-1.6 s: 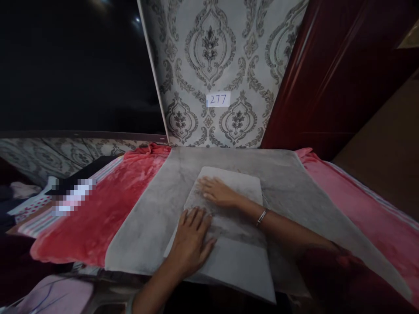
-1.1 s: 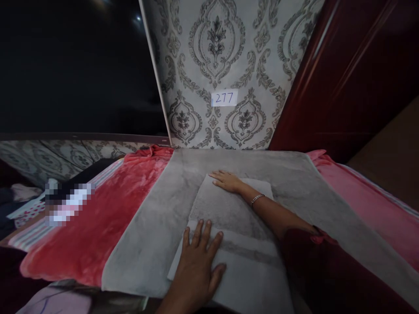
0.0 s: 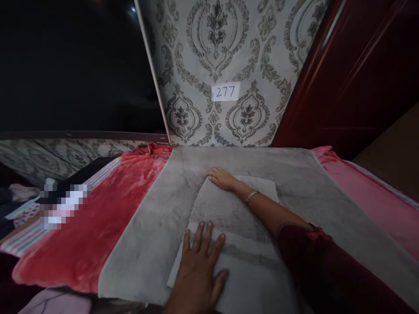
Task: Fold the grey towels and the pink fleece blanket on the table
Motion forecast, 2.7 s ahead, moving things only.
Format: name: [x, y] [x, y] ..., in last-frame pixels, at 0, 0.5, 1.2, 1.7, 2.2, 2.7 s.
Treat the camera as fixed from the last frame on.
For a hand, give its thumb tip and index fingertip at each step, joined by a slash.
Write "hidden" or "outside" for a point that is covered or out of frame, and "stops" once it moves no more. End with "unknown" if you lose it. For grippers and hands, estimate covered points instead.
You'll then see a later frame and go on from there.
light grey towel with a stripe: [232, 233] [232, 233] [232, 233] [232, 233] [232, 233] [237, 240]
left hand: [220, 270]/[226, 236] [218, 263]/[223, 235] outside/[300, 290] [269, 311]/[276, 278] [227, 286]/[239, 262] [196, 247]/[198, 226]
right hand: [209, 177]/[205, 177] [215, 182]/[209, 173] [249, 189]/[243, 179] [240, 198]/[232, 184] [217, 192]/[211, 182] [268, 204]/[268, 186]

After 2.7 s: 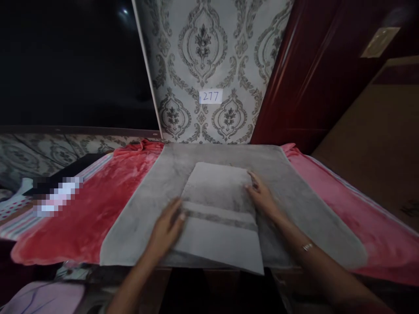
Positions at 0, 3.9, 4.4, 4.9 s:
light grey towel with a stripe: [218, 211] hidden outside hidden

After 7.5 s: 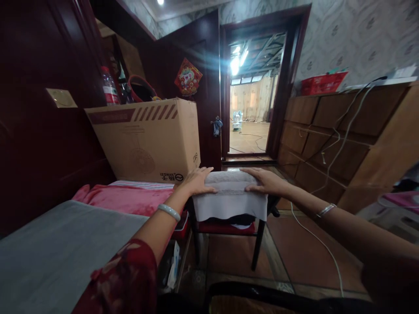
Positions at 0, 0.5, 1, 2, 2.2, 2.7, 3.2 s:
grey towel with pink embroidery: [59, 253] [59, 253] [59, 253] [59, 253] [59, 253] [59, 253] outside
left hand: [216, 191]/[213, 168] [217, 192]/[214, 176] [177, 215]/[179, 189] unknown
right hand: [244, 188]/[239, 169] [253, 190]/[244, 172] [252, 194]/[243, 170] outside outside outside [87, 234]/[94, 223]

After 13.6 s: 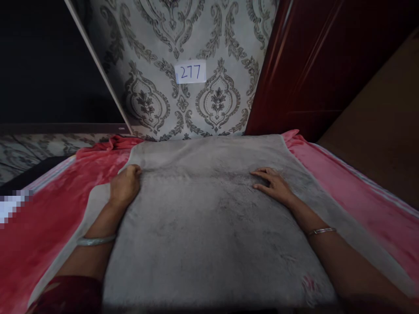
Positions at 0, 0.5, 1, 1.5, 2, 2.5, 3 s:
grey towel with pink embroidery: [209, 201] [203, 202] [195, 197] [208, 202] [212, 204] [214, 205] [210, 211]
right hand: [252, 184]/[248, 174] [254, 178]/[254, 179] [257, 175]/[254, 176] [286, 178]/[284, 179] [285, 184]/[285, 183] [290, 184]/[289, 183] [313, 188]/[311, 187]

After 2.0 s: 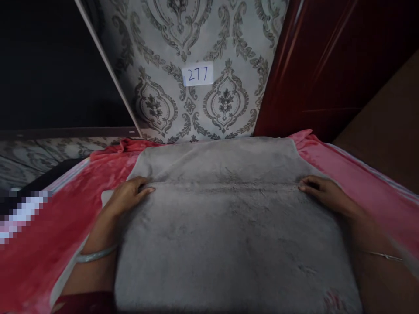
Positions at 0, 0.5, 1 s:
left hand: [154, 189]/[146, 190] [136, 195]/[138, 195] [122, 195]/[122, 195]
right hand: [299, 187]/[298, 186] [304, 187]/[302, 187] [332, 192]/[329, 191]

